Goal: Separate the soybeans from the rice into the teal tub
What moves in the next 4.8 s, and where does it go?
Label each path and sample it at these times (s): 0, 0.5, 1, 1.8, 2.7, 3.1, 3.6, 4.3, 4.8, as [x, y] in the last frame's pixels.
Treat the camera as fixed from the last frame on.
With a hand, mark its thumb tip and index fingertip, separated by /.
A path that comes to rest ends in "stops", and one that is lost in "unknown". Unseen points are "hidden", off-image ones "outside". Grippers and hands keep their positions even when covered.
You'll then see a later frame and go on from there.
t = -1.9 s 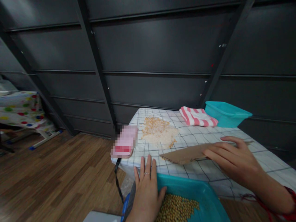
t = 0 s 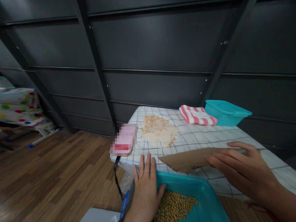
brown cardboard piece: [204, 158] [212, 170] [218, 162] [207, 159] [205, 164] [218, 155] [219, 138] [218, 142] [216, 144]
right hand: [221, 160]/[207, 163] [233, 178]/[211, 178] [241, 172]/[218, 169] [208, 163]/[193, 158] [218, 169]/[201, 169] [241, 153]/[223, 156] [226, 135]/[215, 135] [230, 139]/[218, 139] [228, 141]/[217, 142]

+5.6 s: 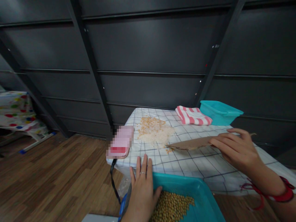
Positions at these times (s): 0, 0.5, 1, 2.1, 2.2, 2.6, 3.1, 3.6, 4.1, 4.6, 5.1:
brown cardboard piece: [206, 142] [207, 143] [208, 144] [206, 147] [208, 147] [206, 147] [208, 150] [215, 152] [216, 172] [208, 145] [204, 126]
right hand: [219, 141]/[208, 143] [221, 141]/[210, 142] [221, 143]/[211, 145] [221, 146]/[211, 148] [224, 147]/[213, 150] [222, 146]/[212, 149] [224, 150]/[212, 153] [235, 154]/[220, 156] [238, 190]/[216, 185] unknown

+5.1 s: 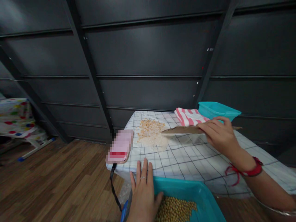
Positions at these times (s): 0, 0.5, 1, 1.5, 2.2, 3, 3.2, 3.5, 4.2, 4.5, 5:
brown cardboard piece: [198, 129] [205, 122] [215, 127] [229, 132] [232, 134] [227, 133] [224, 134] [226, 132] [220, 136] [214, 135] [216, 138]
left hand: [153, 192]/[149, 164] [160, 194]/[155, 164] [165, 196]/[157, 165] [164, 198]/[157, 165] [162, 197]/[156, 166] [161, 196]/[156, 166] [162, 196]/[156, 166] [161, 196]/[155, 166] [160, 195]/[154, 165] [159, 195]/[154, 165] [157, 194]/[154, 165]
right hand: [203, 127]/[196, 128] [211, 121]/[200, 120] [222, 122]/[210, 122] [237, 126]/[224, 124] [241, 130]/[227, 129] [236, 131]/[220, 130] [232, 131]/[218, 130] [235, 129]/[220, 128] [229, 133]/[214, 132] [222, 133]/[208, 132] [224, 135]/[209, 136]

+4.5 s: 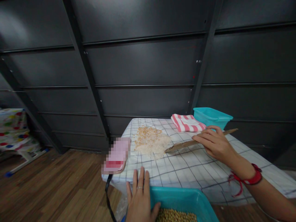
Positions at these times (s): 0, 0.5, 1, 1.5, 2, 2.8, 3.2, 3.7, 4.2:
brown cardboard piece: [197, 141] [197, 144] [205, 153] [209, 175] [207, 155] [186, 125] [184, 128] [183, 130] [179, 130]
left hand: [151, 203]/[147, 173] [149, 202]/[147, 172] [149, 202]/[146, 173] [149, 202]/[145, 173] [149, 200]/[145, 172] [162, 204]/[152, 172] [161, 203]/[152, 172] [162, 203]/[152, 171] [159, 203]/[152, 171]
right hand: [204, 139]/[191, 139] [204, 141]/[192, 142] [215, 149]/[203, 152] [228, 178]/[210, 181] [215, 148]/[204, 146] [182, 124]/[176, 122] [186, 125]/[178, 124] [187, 125]/[179, 126] [184, 128]/[176, 128]

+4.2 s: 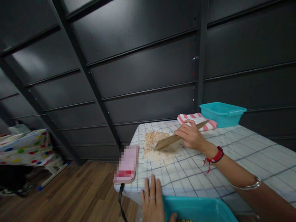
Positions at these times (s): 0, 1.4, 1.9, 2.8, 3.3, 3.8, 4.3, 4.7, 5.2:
brown cardboard piece: [178, 136] [177, 146] [184, 151] [194, 155] [202, 155] [205, 159] [209, 165] [208, 170] [210, 171]
left hand: [168, 216]/[158, 181] [165, 213]/[156, 180] [162, 215]/[155, 181] [158, 214]/[153, 182] [157, 213]/[152, 182] stops
right hand: [182, 133]/[174, 135] [182, 142]/[174, 145] [188, 147]/[181, 150] [200, 150]/[194, 152] [201, 154]/[197, 154] [205, 157]/[200, 157] [211, 166]/[207, 167] [217, 174]/[208, 174] [222, 175]/[211, 177]

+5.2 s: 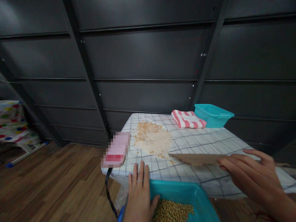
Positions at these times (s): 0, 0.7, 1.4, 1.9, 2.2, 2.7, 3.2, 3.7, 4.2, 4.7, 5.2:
brown cardboard piece: [218, 160] [217, 165] [217, 161] [215, 163] [215, 169] [219, 175] [201, 153] [201, 152] [203, 153] [200, 156] [196, 158]
right hand: [231, 165]/[219, 165] [226, 169]/[214, 169] [224, 168]/[211, 165] [226, 171]/[213, 168] [223, 177]/[212, 176] [235, 187]/[218, 181] [196, 153]/[190, 152] [197, 149]/[191, 150] [199, 150]/[193, 151] [201, 155]/[193, 156] [199, 160]/[190, 160]

